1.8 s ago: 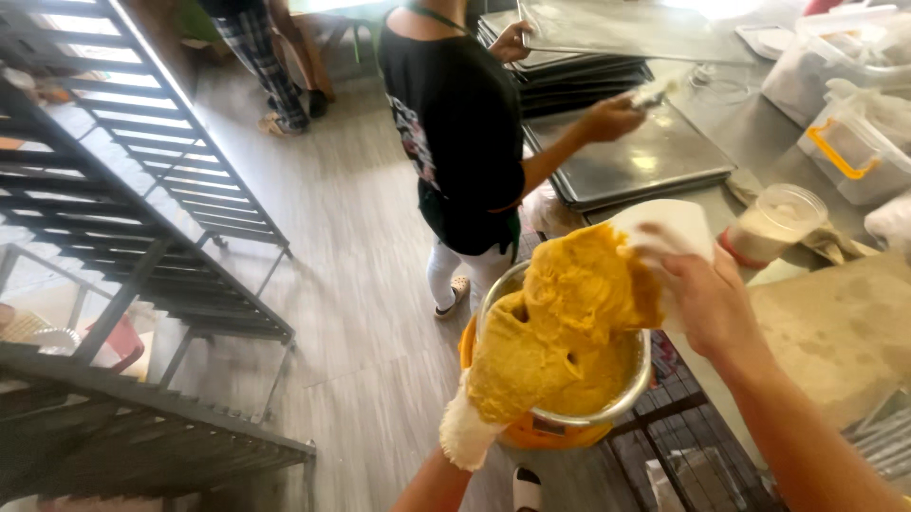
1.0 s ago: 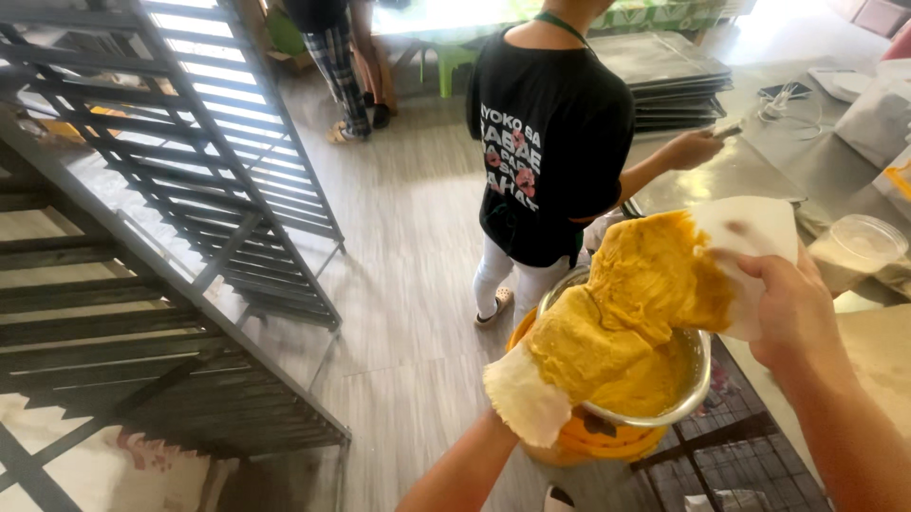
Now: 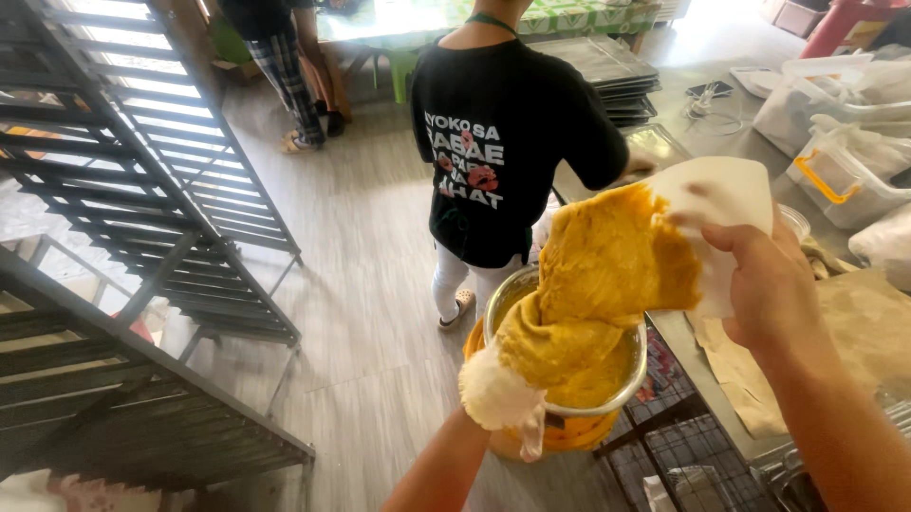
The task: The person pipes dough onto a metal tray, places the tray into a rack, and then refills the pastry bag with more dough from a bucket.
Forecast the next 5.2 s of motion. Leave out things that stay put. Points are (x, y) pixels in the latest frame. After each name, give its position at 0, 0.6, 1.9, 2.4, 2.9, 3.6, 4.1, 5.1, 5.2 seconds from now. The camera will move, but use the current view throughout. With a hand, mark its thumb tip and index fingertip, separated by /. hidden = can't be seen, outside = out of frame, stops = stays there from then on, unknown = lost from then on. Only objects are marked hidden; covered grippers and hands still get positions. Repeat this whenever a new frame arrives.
white plastic dough scraper: (700, 232) (699, 227) (716, 247) (688, 275) (731, 274) (719, 279) (692, 284) (674, 310) (662, 319)
right hand: (719, 228)/(697, 179) (714, 231)/(687, 179) (731, 243)/(722, 186) (735, 276)/(738, 234) (753, 270)/(751, 246) (752, 287)/(774, 259) (731, 291)/(749, 265) (698, 317)/(726, 290) (688, 329)/(723, 302)

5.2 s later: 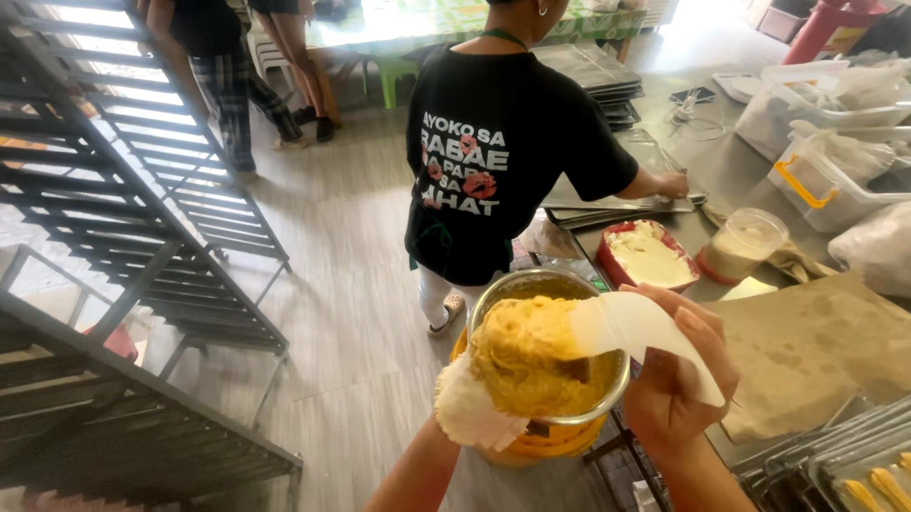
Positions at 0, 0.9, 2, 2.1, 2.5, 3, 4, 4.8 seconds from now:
white cloth pastry bag: (491, 391) (507, 380) (566, 329) (569, 320) (525, 273) (494, 306) (533, 332) (537, 288)
white plastic dough scraper: (633, 330) (678, 337) (765, 221) (760, 219) (707, 267) hidden hidden (747, 269)
left hand: (526, 356)/(542, 327) (555, 393)/(555, 325) (613, 342)/(614, 275) (608, 343)/(604, 273) (549, 307)/(564, 262) (504, 322)/(505, 284) (525, 327)/(518, 289) (566, 310)/(556, 267)
right hand: (659, 340)/(692, 314) (721, 340)/(740, 319) (774, 217)/(804, 189) (767, 210)/(792, 184) (712, 267)/(718, 246) (546, 363)/(545, 368) (558, 373)/(553, 371) (761, 279)/(749, 256)

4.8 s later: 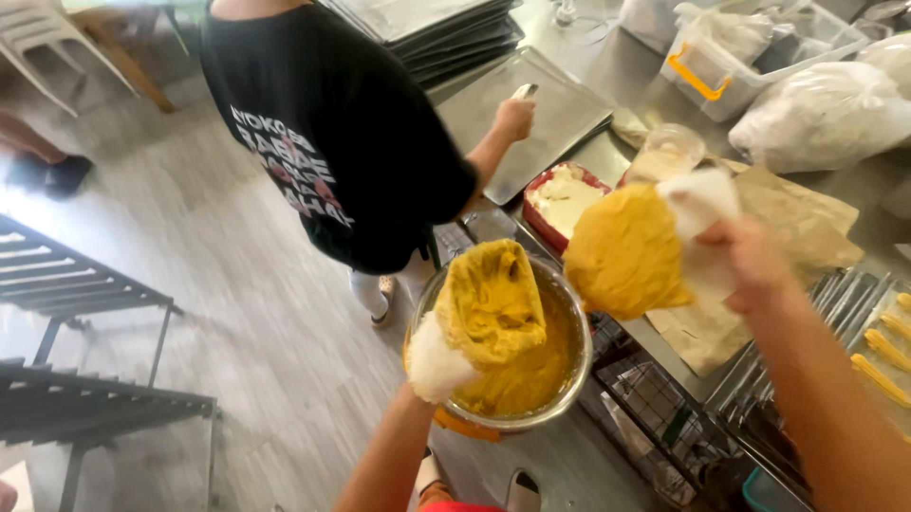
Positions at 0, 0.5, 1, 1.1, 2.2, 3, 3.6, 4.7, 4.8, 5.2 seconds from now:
white cloth pastry bag: (473, 320) (517, 335) (537, 335) (536, 330) hidden hidden hidden hidden hidden hidden
white plastic dough scraper: (690, 220) (672, 210) (735, 205) (744, 205) (752, 203) (725, 275) (678, 265) (704, 323) (679, 324) (732, 356)
left hand: (514, 340)/(488, 284) (573, 346)/(560, 284) (592, 357)/(589, 297) (586, 358)/(585, 301) unknown
right hand: (708, 230)/(689, 204) (695, 215)/(668, 170) (756, 223)/(735, 158) (764, 225)/(749, 158) (769, 207)/(774, 146) (757, 291)/(801, 263) (745, 294)/(779, 269) (724, 339)/(790, 343) (712, 338)/(762, 352) (763, 371)/(763, 357)

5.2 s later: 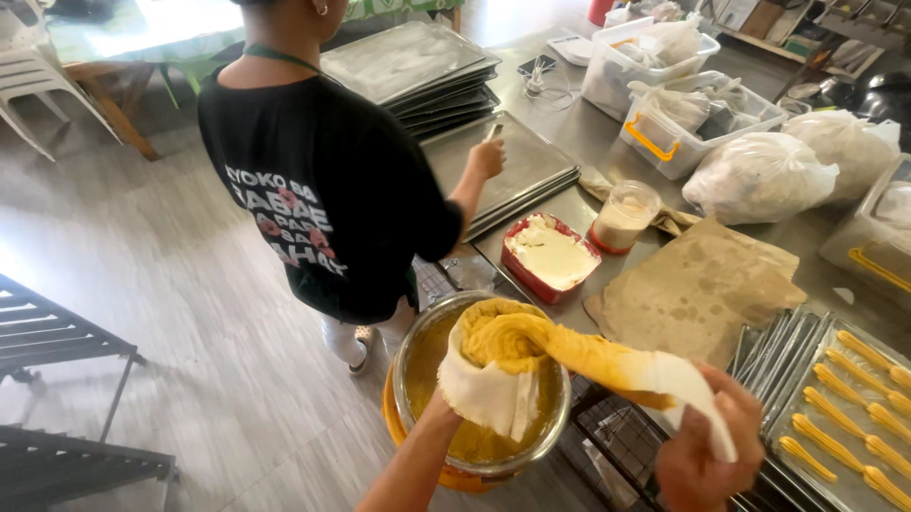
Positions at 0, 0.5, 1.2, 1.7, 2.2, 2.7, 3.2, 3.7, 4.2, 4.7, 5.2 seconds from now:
white cloth pastry bag: hidden hidden (459, 416) (455, 397) (450, 391) (445, 379) (474, 368) (514, 365) (514, 363) (516, 376) (515, 377)
white plastic dough scraper: (669, 384) (682, 311) hidden hidden hidden (534, 386) (658, 248) (657, 279) (670, 275) (666, 272) (671, 284)
right hand: (697, 397)/(695, 383) (699, 307)/(757, 296) (503, 365)/(496, 350) (487, 394)/(479, 388) (484, 389)/(473, 388) (513, 367)/(501, 367) (666, 245)/(649, 220) (662, 266)/(664, 237) (678, 258)/(685, 228) (679, 258)/(685, 224) (694, 279)/(714, 247)

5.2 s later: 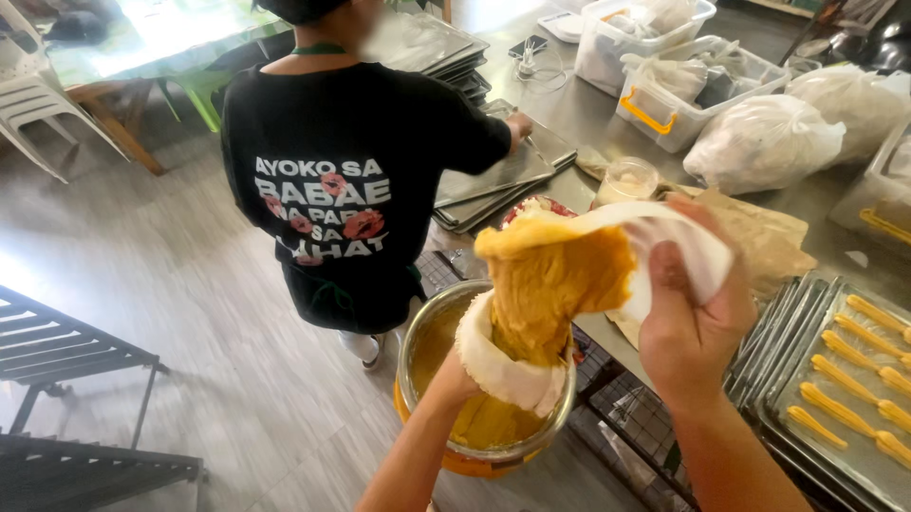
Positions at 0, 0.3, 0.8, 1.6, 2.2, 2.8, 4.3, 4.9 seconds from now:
white cloth pastry bag: (512, 358) (517, 356) (521, 359) (508, 343) (487, 351) (472, 385) (437, 345) (473, 343)
white plastic dough scraper: (652, 253) (656, 267) (616, 285) (655, 332) (722, 256) hidden (602, 230) (598, 230)
left hand: (530, 361)/(520, 293) (530, 358)/(521, 291) (529, 356)/(523, 292) (520, 355)/(520, 284) (491, 384)/(472, 304) (456, 445)/(438, 353) (450, 362)/(418, 294) (496, 346)/(471, 281)
right hand: (674, 246)/(693, 213) (653, 266)/(668, 239) (633, 292)/(665, 267) (690, 342)/(719, 320) (733, 248)/(774, 229) (501, 373)/(497, 369) (611, 232)/(591, 209) (587, 224)/(584, 193)

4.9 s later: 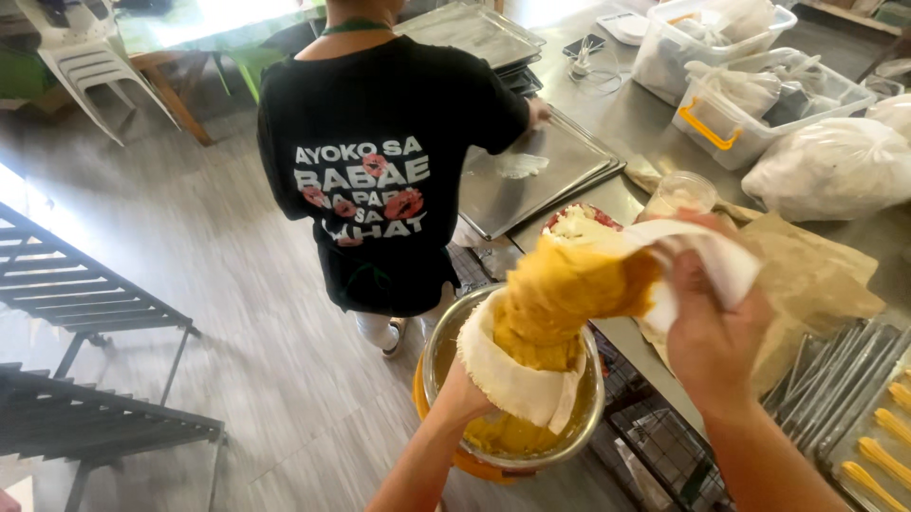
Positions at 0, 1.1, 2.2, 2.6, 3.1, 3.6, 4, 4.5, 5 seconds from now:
white cloth pastry bag: (520, 363) (529, 361) (508, 356) (508, 371) (491, 387) (491, 384) (493, 359) (504, 363) (493, 307)
white plastic dough scraper: (683, 263) (698, 275) (716, 408) (782, 303) hidden hidden hidden hidden (519, 425)
left hand: (545, 369)/(522, 295) (539, 386)/(531, 289) (520, 373)/(517, 297) (507, 404)/(508, 318) (474, 417)/(462, 330) (480, 422)/(471, 336) (483, 401)/(472, 307) (502, 389)/(497, 302) (494, 321)/(492, 263)
right hand: (672, 255)/(670, 220) (689, 272)/(705, 239) (736, 405)/(772, 385) (786, 295)/(837, 271) (508, 368)/(501, 352) (489, 395)/(483, 382) (548, 332)/(541, 321) (570, 370)/(541, 369) (589, 268)/(588, 258)

